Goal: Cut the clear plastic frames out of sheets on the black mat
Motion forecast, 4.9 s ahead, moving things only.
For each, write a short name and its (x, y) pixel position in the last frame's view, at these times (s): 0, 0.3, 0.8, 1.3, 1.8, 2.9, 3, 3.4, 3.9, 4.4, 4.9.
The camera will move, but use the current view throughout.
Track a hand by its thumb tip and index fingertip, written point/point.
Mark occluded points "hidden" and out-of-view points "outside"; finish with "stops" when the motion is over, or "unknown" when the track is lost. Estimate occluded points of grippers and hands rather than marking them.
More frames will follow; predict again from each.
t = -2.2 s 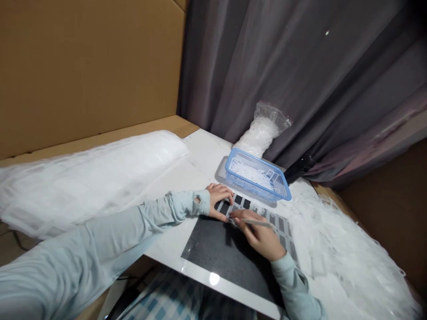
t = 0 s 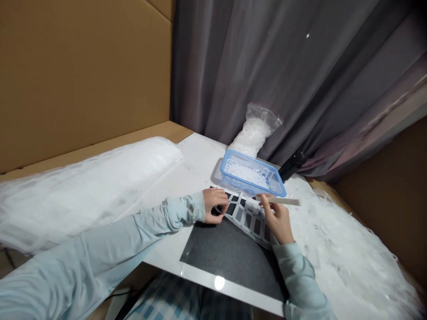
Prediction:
slim white cutting tool: (279, 200) (266, 203) (258, 209) (257, 209) (257, 209) (254, 214) (256, 212) (255, 212) (250, 222) (250, 216) (250, 213)
left hand: (221, 216)/(222, 215) (222, 216)/(224, 216) (223, 220)/(231, 222) (223, 219)/(231, 222) (223, 219)/(230, 221) (223, 220)/(229, 222) (223, 220)/(229, 222) (222, 220)/(229, 222) (222, 221)/(227, 223) (223, 222)/(230, 221) (227, 218)/(231, 219)
right hand: (263, 197)/(257, 199) (250, 204)/(244, 207) (243, 212)/(238, 218) (243, 213)/(238, 219) (243, 213)/(237, 217) (241, 217)/(235, 225) (242, 216)/(236, 223) (241, 217)/(237, 223) (237, 221)/(231, 226) (239, 216)/(232, 220) (239, 212)/(231, 216)

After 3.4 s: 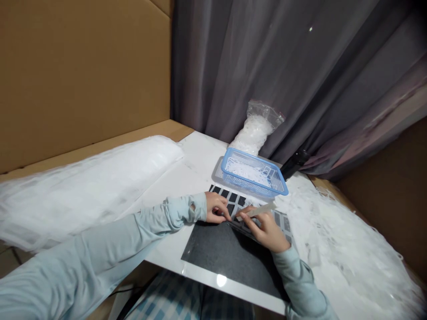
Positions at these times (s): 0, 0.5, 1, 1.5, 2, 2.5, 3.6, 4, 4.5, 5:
slim white cutting tool: (257, 211) (251, 221) (252, 214) (252, 212) (297, 202) (263, 203) (258, 206) (255, 208) (248, 216) (259, 206)
left hand: (223, 218)/(230, 221) (223, 219)/(229, 221) (224, 221)/(231, 219) (229, 216)/(232, 218) (227, 222)/(229, 222) (226, 215)/(235, 211) (226, 222)/(233, 223) (227, 228)/(233, 229) (226, 228)/(229, 230) (224, 228)/(230, 231)
right hand: (242, 216)/(238, 222) (239, 219)/(233, 224) (240, 214)/(234, 218) (240, 211)/(232, 214) (277, 194)/(270, 192) (247, 204)/(243, 207) (244, 210)/(242, 219) (240, 214)/(240, 225) (235, 222)/(234, 230) (251, 205)/(251, 210)

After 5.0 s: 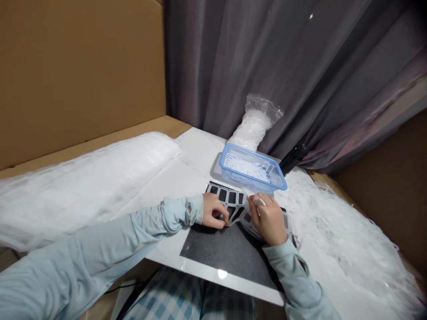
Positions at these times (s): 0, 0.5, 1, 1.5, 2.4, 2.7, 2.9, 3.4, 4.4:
slim white cutting tool: (258, 202) (273, 194) (266, 197) (266, 196) (297, 194) (277, 195) (273, 196) (270, 198) (262, 204)
left hand: (223, 224)/(229, 227) (227, 221)/(227, 223) (228, 232)/(240, 215) (227, 233)/(240, 214) (227, 229)/(238, 216) (230, 226)/(233, 216) (230, 225)/(232, 216) (229, 225)/(232, 216) (229, 238)/(237, 230)
right hand: (250, 200)/(250, 206) (257, 195)/(255, 202) (251, 199)/(249, 205) (250, 200)/(249, 206) (278, 191)/(275, 195) (262, 197)/(259, 204) (259, 199)/(257, 206) (256, 202)/(253, 209) (249, 211)/(247, 217)

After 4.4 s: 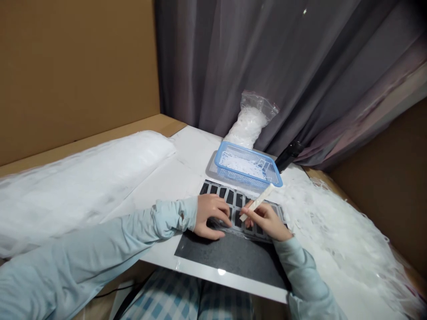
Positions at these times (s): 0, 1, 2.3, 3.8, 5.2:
slim white cutting tool: (258, 202) (243, 225) (252, 205) (254, 209) (240, 247)
left hand: (224, 236)/(232, 228) (225, 238)/(229, 231) (224, 231)/(229, 229) (223, 229)/(226, 229) (220, 225)/(226, 228)
right hand: (244, 208)/(243, 215) (233, 224)/(234, 231) (236, 212)/(238, 224) (238, 212)/(238, 220) (235, 220)/(234, 223)

